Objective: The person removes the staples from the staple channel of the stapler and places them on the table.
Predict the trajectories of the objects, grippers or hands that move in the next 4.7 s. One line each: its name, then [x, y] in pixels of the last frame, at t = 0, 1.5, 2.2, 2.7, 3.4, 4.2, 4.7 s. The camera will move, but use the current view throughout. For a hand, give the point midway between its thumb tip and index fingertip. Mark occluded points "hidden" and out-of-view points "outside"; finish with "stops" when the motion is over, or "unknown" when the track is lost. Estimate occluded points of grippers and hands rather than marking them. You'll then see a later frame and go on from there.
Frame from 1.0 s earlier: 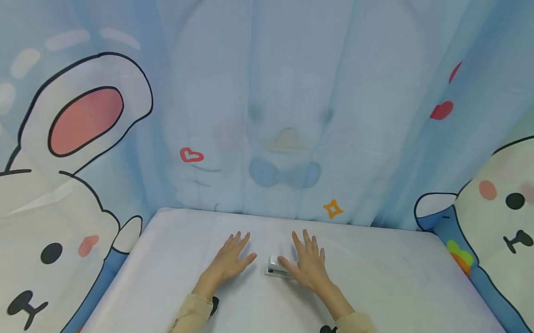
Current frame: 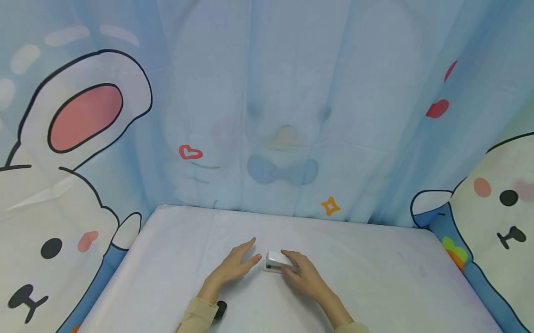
white stapler: [279, 263] [281, 264] [287, 265] [292, 266] [297, 266] [295, 265] [292, 264]
left hand: [273, 245] [283, 263] stops
right hand: [295, 256] [299, 253] [314, 252] [329, 252] [351, 256] [318, 251] [314, 253]

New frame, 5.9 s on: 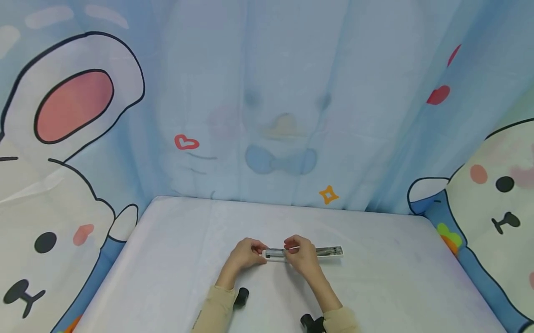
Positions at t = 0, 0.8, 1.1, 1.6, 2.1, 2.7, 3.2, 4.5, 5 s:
white stapler: [283, 254] [288, 254] [294, 255] [296, 255] [296, 255] [296, 254] [296, 255] [282, 254] [312, 252]
small silver staple strip: hidden hidden [303, 240] [341, 225] [349, 236] stops
right hand: [300, 246] [305, 246] [316, 233] [354, 221] [361, 234] [362, 236] [366, 231] [297, 246] [290, 251]

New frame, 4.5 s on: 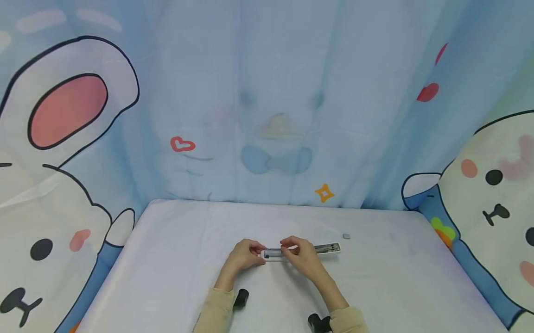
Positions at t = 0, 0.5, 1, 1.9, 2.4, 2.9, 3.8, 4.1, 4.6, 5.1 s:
white stapler: [280, 253] [310, 250] [279, 254] [299, 252] [311, 250] [311, 250] [294, 254] stops
small silver staple strip: hidden hidden hidden hidden hidden hidden [319, 227] [346, 227] [360, 236] [358, 237]
right hand: [295, 245] [288, 249] [295, 248] [294, 247] [293, 248] [292, 249] [333, 224] [360, 224] [376, 236] [374, 237]

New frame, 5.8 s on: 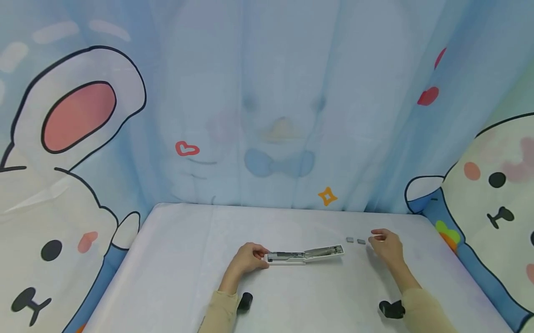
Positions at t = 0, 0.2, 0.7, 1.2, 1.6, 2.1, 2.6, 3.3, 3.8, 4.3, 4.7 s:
white stapler: [298, 256] [297, 257] [297, 258] [283, 257] [313, 253] [313, 253] [311, 253] [309, 252] [309, 252] [315, 251] [294, 255]
small silver staple strip: hidden hidden hidden hidden hidden hidden hidden hidden [271, 255] [279, 249] [297, 242]
right hand: [382, 233] [372, 226] [327, 236] [301, 248] [292, 249] [291, 250] [289, 250] [289, 250] [290, 251] [297, 246] [315, 240]

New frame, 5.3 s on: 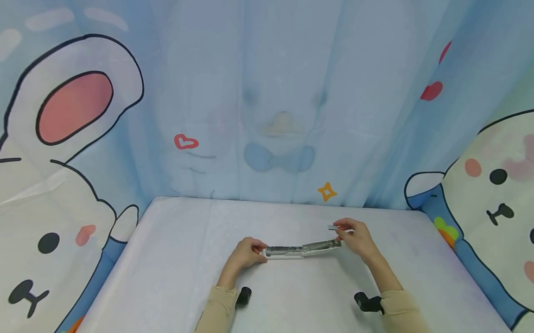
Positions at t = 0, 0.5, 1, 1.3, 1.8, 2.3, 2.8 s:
small silver staple strip: [332, 228] [357, 230] [379, 236] [375, 237] stops
left hand: [282, 252] [281, 252] [282, 251] [282, 252] [282, 252] [281, 249] [281, 233]
right hand: [348, 225] [372, 229] [395, 235] [391, 236] [388, 236] [396, 236] [396, 230]

